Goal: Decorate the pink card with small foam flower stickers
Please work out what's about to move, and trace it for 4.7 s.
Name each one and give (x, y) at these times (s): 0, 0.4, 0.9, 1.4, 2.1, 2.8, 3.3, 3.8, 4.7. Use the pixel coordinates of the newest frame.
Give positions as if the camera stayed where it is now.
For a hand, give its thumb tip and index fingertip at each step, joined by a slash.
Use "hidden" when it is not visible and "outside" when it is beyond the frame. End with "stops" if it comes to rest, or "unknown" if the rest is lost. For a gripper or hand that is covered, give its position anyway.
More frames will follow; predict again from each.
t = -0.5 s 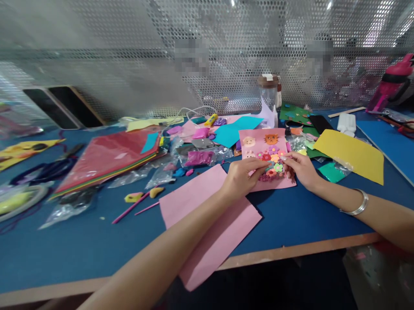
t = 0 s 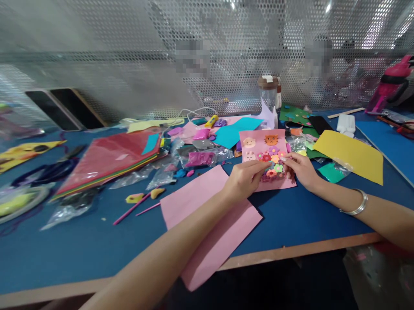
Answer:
right hand: (281, 159)/(284, 165) (280, 160)/(282, 164) (280, 160)/(281, 161) (280, 160)/(281, 161) (284, 162)/(281, 162) (281, 161)/(283, 163) (285, 158)/(282, 156) (283, 157)/(285, 163) (283, 158)/(283, 165)

